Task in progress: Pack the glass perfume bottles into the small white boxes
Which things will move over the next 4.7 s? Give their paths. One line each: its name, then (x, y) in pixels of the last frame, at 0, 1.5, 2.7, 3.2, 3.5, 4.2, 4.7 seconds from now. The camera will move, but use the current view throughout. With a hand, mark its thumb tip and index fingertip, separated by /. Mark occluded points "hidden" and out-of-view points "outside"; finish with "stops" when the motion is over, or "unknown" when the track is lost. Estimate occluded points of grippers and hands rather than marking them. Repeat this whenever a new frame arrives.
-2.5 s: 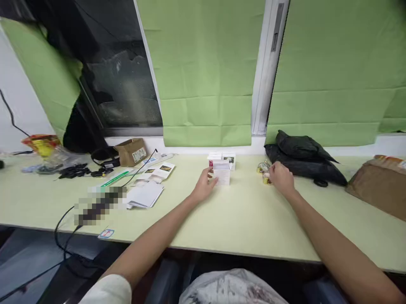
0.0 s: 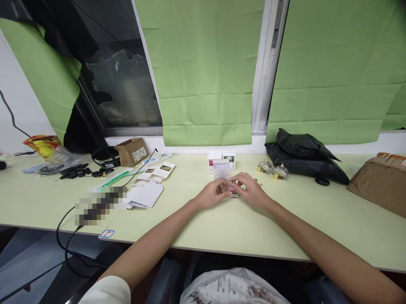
right hand: (234, 184)/(229, 183) (258, 180)/(260, 181) (236, 182)/(234, 181) (235, 183)/(230, 182) stops

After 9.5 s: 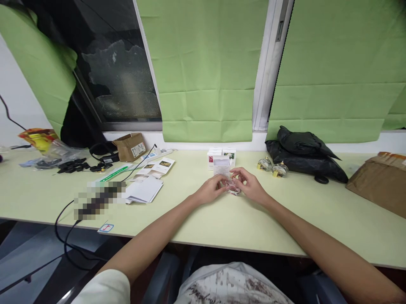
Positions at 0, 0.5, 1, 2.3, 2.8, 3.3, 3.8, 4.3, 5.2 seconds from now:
right hand: (235, 179)/(231, 172) (235, 179)/(232, 178) (234, 181)/(233, 178) (241, 181)/(234, 180) (242, 179)/(234, 180) (242, 177)/(233, 179) (243, 176)/(233, 180) (243, 176)/(233, 179) (248, 173)/(238, 169)

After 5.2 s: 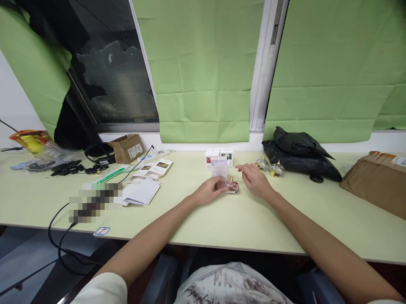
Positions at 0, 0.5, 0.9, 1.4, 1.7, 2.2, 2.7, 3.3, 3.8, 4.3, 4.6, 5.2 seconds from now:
gold perfume cap: hidden (248, 177) (247, 179) (247, 178) (245, 175) (236, 172) (233, 175) stops
right hand: (245, 174)/(235, 169) (244, 177)/(247, 175) (245, 179)/(248, 179) (247, 178)/(249, 178) (244, 175)/(245, 176) (237, 176)/(231, 169) (234, 179)/(231, 176) (233, 179)/(230, 178) (233, 179)/(231, 179) stops

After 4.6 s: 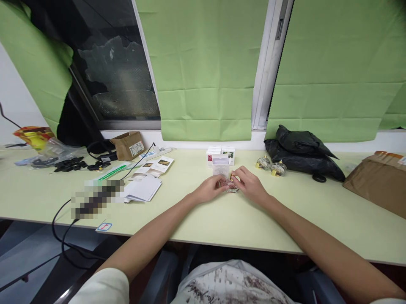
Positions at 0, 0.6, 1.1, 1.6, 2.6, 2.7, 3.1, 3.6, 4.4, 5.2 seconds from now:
left hand: (230, 187)/(227, 185) (230, 187)/(228, 185) (230, 187)/(228, 184) (230, 187)/(227, 184) (226, 181)/(224, 184) (226, 181)/(224, 184) (223, 178)/(221, 180) (218, 173)/(210, 161) (218, 172)/(215, 167) (218, 173)/(215, 167)

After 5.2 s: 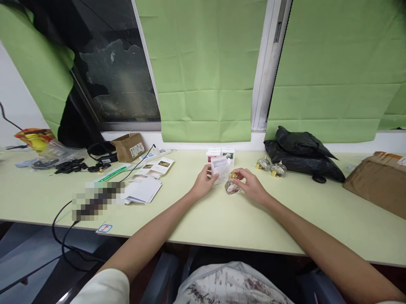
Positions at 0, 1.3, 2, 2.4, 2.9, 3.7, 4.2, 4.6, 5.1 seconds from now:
round glass perfume bottle: (232, 187) (236, 175) (238, 174) (237, 174) (235, 177) stops
small white perfume box: (221, 171) (227, 174) (233, 178) (233, 180) (233, 184) stops
gold perfume cap: (234, 176) (243, 166) (246, 167) (243, 166) (239, 168) (232, 168) stops
left hand: (218, 174)/(215, 168) (222, 178)/(222, 169) (230, 184)/(232, 173) (232, 186)/(232, 175) (236, 187)/(234, 176) (234, 184)/(232, 178) stops
right hand: (233, 179)/(232, 175) (242, 171)/(241, 165) (244, 170)/(243, 164) (241, 170)/(240, 164) (238, 172)/(236, 166) (236, 174)/(230, 163) stops

